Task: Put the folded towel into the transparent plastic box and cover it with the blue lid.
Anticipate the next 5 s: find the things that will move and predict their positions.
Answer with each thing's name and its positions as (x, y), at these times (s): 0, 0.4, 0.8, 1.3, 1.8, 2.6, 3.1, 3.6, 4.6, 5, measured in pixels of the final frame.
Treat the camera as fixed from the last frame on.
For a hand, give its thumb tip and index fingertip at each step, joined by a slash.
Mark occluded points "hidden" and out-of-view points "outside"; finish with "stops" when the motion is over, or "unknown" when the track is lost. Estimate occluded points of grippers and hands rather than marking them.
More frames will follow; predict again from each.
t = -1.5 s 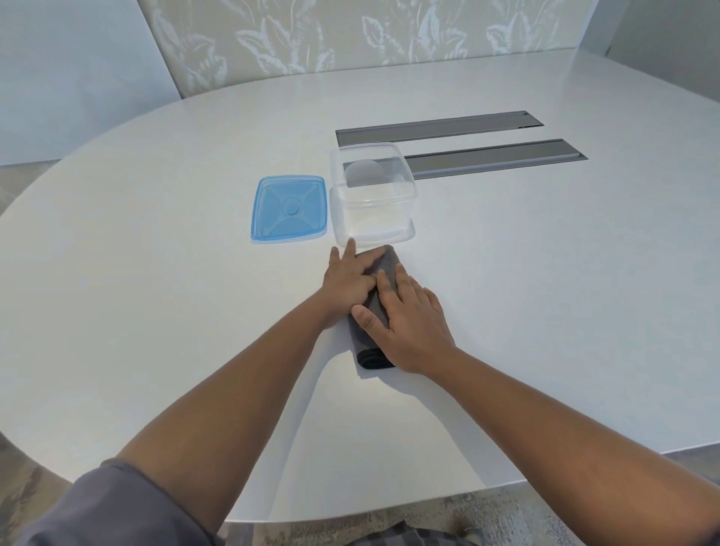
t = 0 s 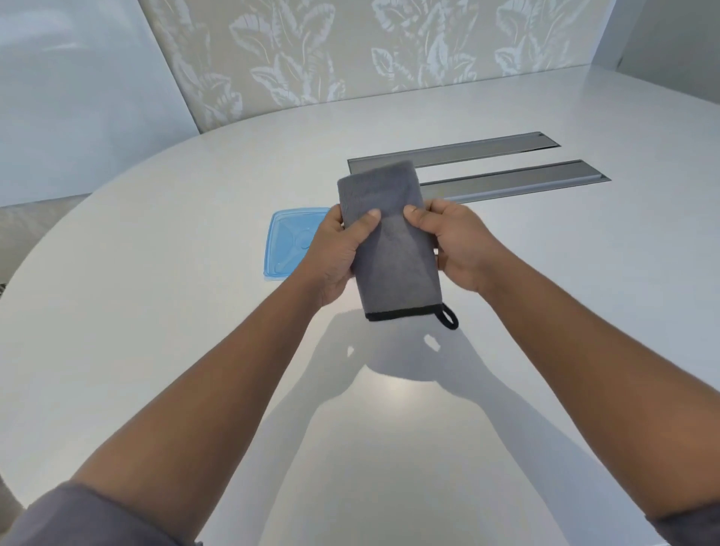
folded gray towel: (391, 242) (382, 121) (379, 138) (385, 168) (389, 192) (386, 203) (385, 201) (377, 210) stops
blue plastic lid: (299, 241) (299, 241) (299, 241) (299, 241) (299, 241) (299, 241) (299, 241) (299, 241) (301, 222) (334, 183)
left hand: (378, 216)/(369, 211) (369, 136)/(358, 128) (370, 157)/(360, 151) (381, 184)/(353, 153) (383, 226)/(381, 203) (411, 233)/(395, 206) (409, 221)/(393, 212) (326, 209)/(331, 201) (318, 192)/(310, 198) (339, 142)/(341, 147)
right hand: (403, 209)/(402, 215) (395, 121)/(394, 124) (392, 152)/(391, 153) (397, 176)/(402, 162) (397, 214)/(400, 208) (406, 209)/(396, 176) (410, 218)/(407, 199) (405, 219)/(409, 201) (398, 224)/(406, 207) (401, 218)/(406, 208)

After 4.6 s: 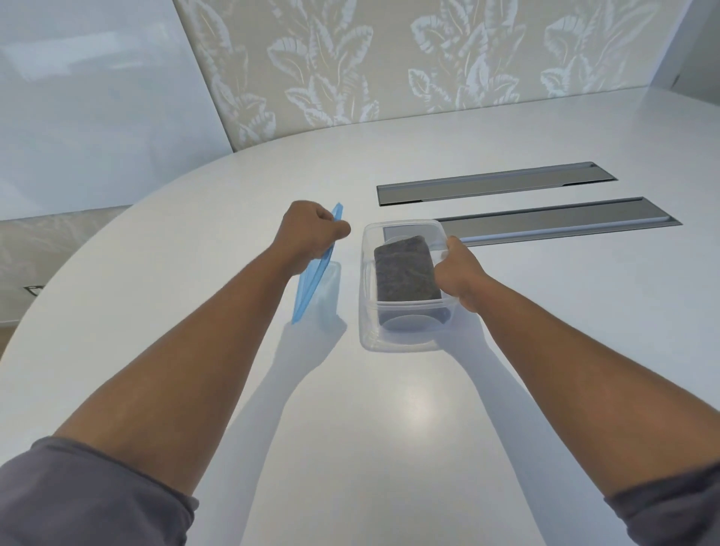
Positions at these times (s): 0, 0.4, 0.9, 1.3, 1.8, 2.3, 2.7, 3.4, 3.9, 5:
blue plastic lid: (318, 262) (353, 232) (384, 236) (384, 231) (400, 249) (401, 260) (402, 267) stops
left hand: (339, 233)/(330, 238) (365, 185)/(367, 191) (355, 206)/(366, 203) (345, 212)/(356, 206) (360, 243)/(354, 251) (357, 246)/(351, 253) (360, 248)/(353, 241) (356, 249)/(369, 258) (364, 248)/(360, 238) (395, 257)/(378, 233)
right hand: (428, 268)/(437, 248) (432, 264)/(438, 250) (427, 205)/(434, 211) (426, 222)/(430, 234) (426, 227)/(436, 229) (423, 235)/(430, 226) (426, 241)/(432, 229) (434, 243)/(435, 247) (440, 241)/(443, 244) (403, 256)/(425, 230)

